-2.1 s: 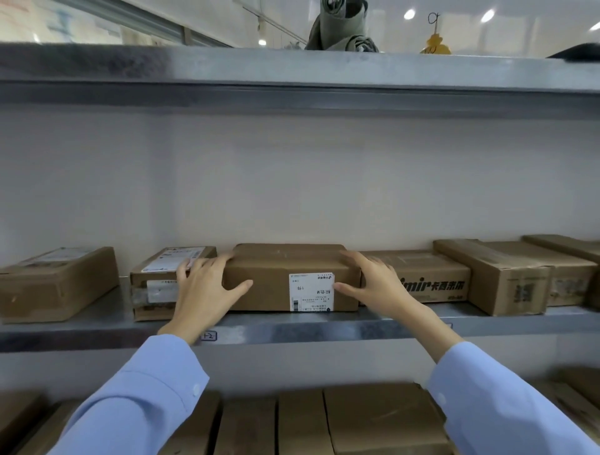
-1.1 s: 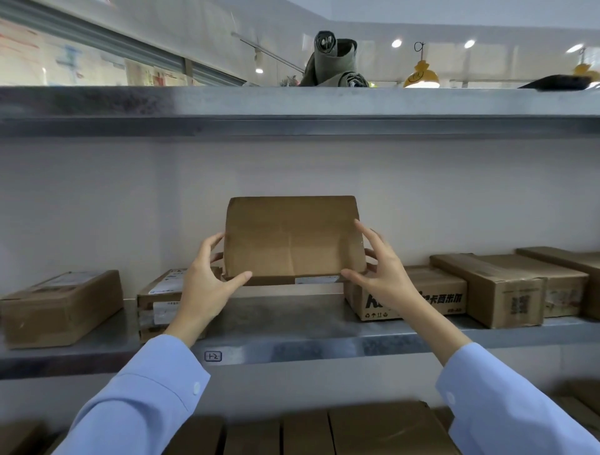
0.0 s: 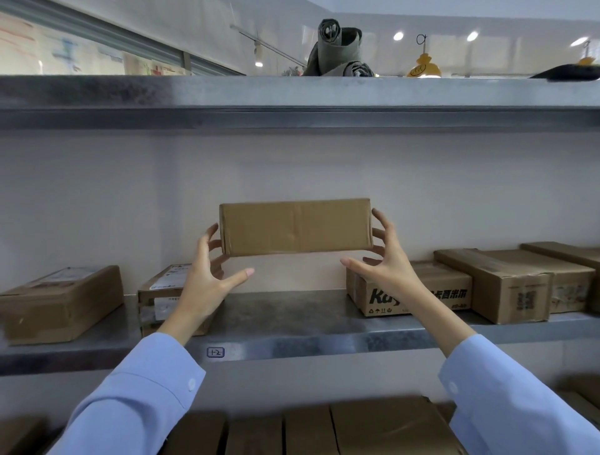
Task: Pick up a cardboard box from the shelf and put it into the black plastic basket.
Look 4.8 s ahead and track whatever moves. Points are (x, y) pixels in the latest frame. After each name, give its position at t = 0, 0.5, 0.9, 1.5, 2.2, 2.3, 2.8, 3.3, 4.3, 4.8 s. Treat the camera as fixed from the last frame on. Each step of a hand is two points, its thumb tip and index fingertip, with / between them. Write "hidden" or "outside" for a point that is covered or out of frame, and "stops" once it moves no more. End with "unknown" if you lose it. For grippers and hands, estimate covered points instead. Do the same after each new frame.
wide cardboard box with blue note and red sticker: (295, 227) (299, 224) (297, 227) (310, 235) (321, 300) (352, 334) hidden hidden hidden hidden
left hand: (252, 269)/(222, 226) (263, 274)/(231, 235) (258, 273)/(223, 229) (262, 284)/(229, 230) (281, 326)/(248, 263) (307, 344)/(271, 277) outside unknown
right hand: (343, 258)/(371, 211) (342, 263)/(367, 218) (346, 263)/(370, 223) (359, 268)/(380, 212) (407, 332)/(446, 264) (446, 366)/(499, 295) unknown

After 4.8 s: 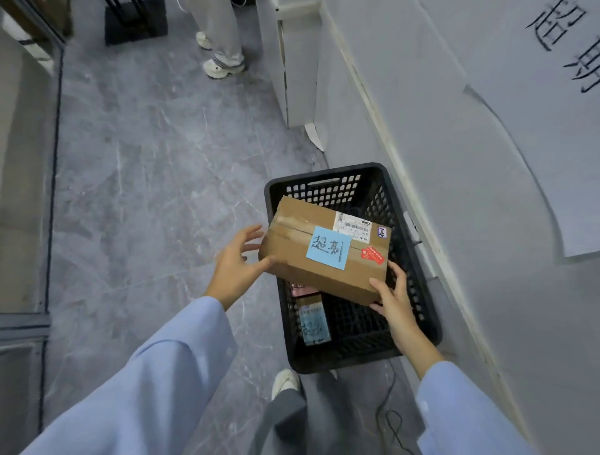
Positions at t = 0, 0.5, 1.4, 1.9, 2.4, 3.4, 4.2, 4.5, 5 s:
wide cardboard box with blue note and red sticker: (326, 250) (352, 243) (339, 237) (313, 236) hidden hidden hidden hidden hidden
left hand: (276, 254)/(262, 224) (287, 251)/(278, 220) (269, 257)/(254, 232) (76, 298)/(27, 282) unknown
right hand: (371, 278)/(384, 261) (355, 276)/(376, 280) (323, 257)/(334, 242) (179, 259)/(171, 219) unknown

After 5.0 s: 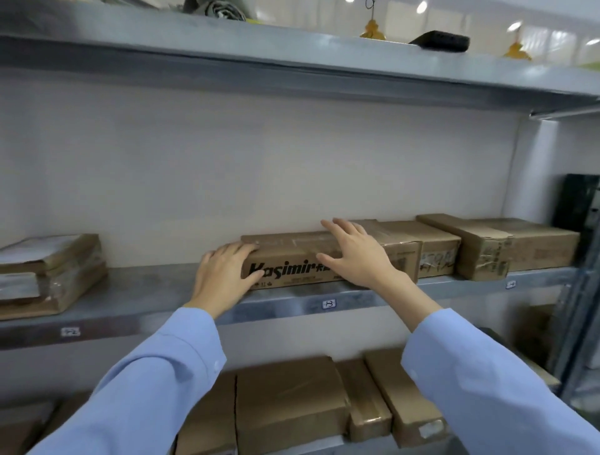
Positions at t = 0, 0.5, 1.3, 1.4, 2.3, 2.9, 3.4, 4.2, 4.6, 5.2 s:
Kasimir printed cardboard box: (295, 260) (259, 264) (265, 230) (266, 225) (264, 214) (268, 205) (270, 198) (264, 255) (263, 262) (260, 263)
left hand: (262, 268)/(257, 245) (222, 279)/(212, 246) (226, 244)/(216, 226) (229, 247)/(213, 220) (226, 247)/(204, 207) (234, 244)/(204, 205) (236, 242)/(204, 194) (227, 272)/(215, 243) (223, 272)/(210, 244) (287, 255)/(270, 220)
right hand: (318, 250)/(323, 216) (295, 271)/(303, 236) (305, 234)/(312, 210) (306, 236)/(316, 205) (305, 240)/(323, 205) (306, 234)/(327, 193) (309, 232)/(334, 187) (303, 259)/(312, 236) (304, 255)/(312, 235) (352, 240)/(358, 207)

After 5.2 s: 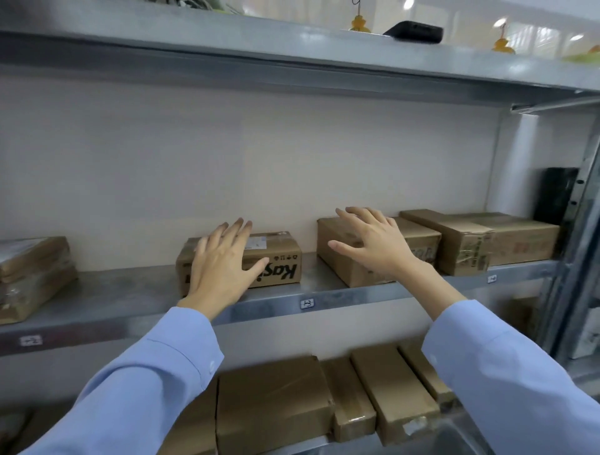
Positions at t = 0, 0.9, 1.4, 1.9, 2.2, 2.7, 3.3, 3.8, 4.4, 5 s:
small cardboard box with QR code and blue note: (354, 253) (354, 253) (358, 248) (363, 219) (363, 206) (361, 203) (368, 200) (375, 200) (375, 196) (373, 209)
left hand: (266, 254)/(248, 219) (368, 261)/(342, 226) (360, 258)/(338, 228) (360, 232)/(345, 212) (360, 240)/(340, 201) (361, 237)/(328, 190) (370, 230)/(340, 190) (383, 235)/(346, 187) (383, 237)/(347, 190) (361, 243)/(348, 203)
right hand: (332, 237)/(339, 204) (385, 254)/(380, 224) (375, 250)/(373, 222) (381, 231)/(379, 208) (380, 235)/(384, 199) (376, 233)/(396, 181) (380, 233)/(393, 189) (388, 232)/(395, 187) (380, 239)/(397, 187) (391, 237)/(393, 203)

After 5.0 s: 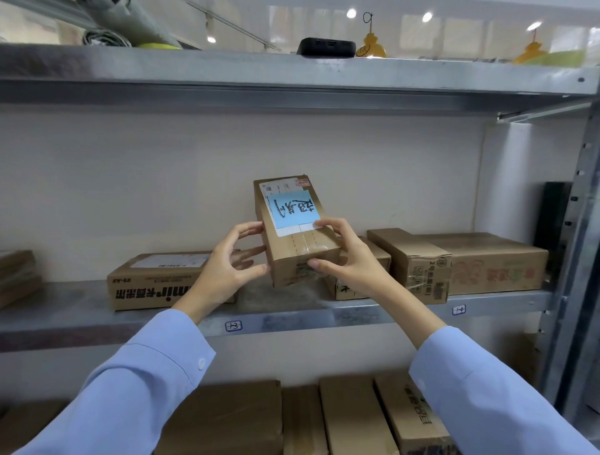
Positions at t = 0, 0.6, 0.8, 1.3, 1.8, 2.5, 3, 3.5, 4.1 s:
small cardboard box with QR code and blue note: (296, 230) (283, 235) (281, 237) (268, 230) (267, 224) (292, 227) (289, 228) (283, 232) (278, 235)
left hand: (274, 265)/(265, 223) (268, 265)/(229, 195) (257, 255)/(221, 193) (238, 245)/(209, 208) (237, 245)/(216, 206) (240, 264)/(234, 219) (235, 267)/(227, 218) (242, 279)/(230, 229) (252, 286)/(242, 236)
right hand: (309, 260)/(317, 223) (304, 272)/(315, 231) (307, 271)/(321, 218) (320, 246)/(341, 214) (322, 255)/(327, 211) (318, 248)/(342, 197) (309, 255)/(338, 198) (311, 251)/(334, 196) (302, 258)/(324, 202)

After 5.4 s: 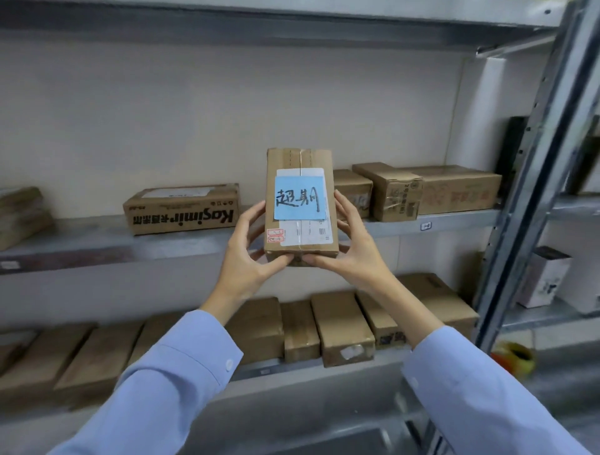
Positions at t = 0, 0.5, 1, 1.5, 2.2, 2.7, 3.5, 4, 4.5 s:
small cardboard box with QR code and blue note: (301, 203) (403, 369) outside hidden hidden hidden hidden hidden hidden
left hand: (291, 255)/(267, 205) (378, 421)/(348, 345) outside unknown
right hand: (303, 257)/(333, 193) (392, 426)/(421, 338) outside unknown

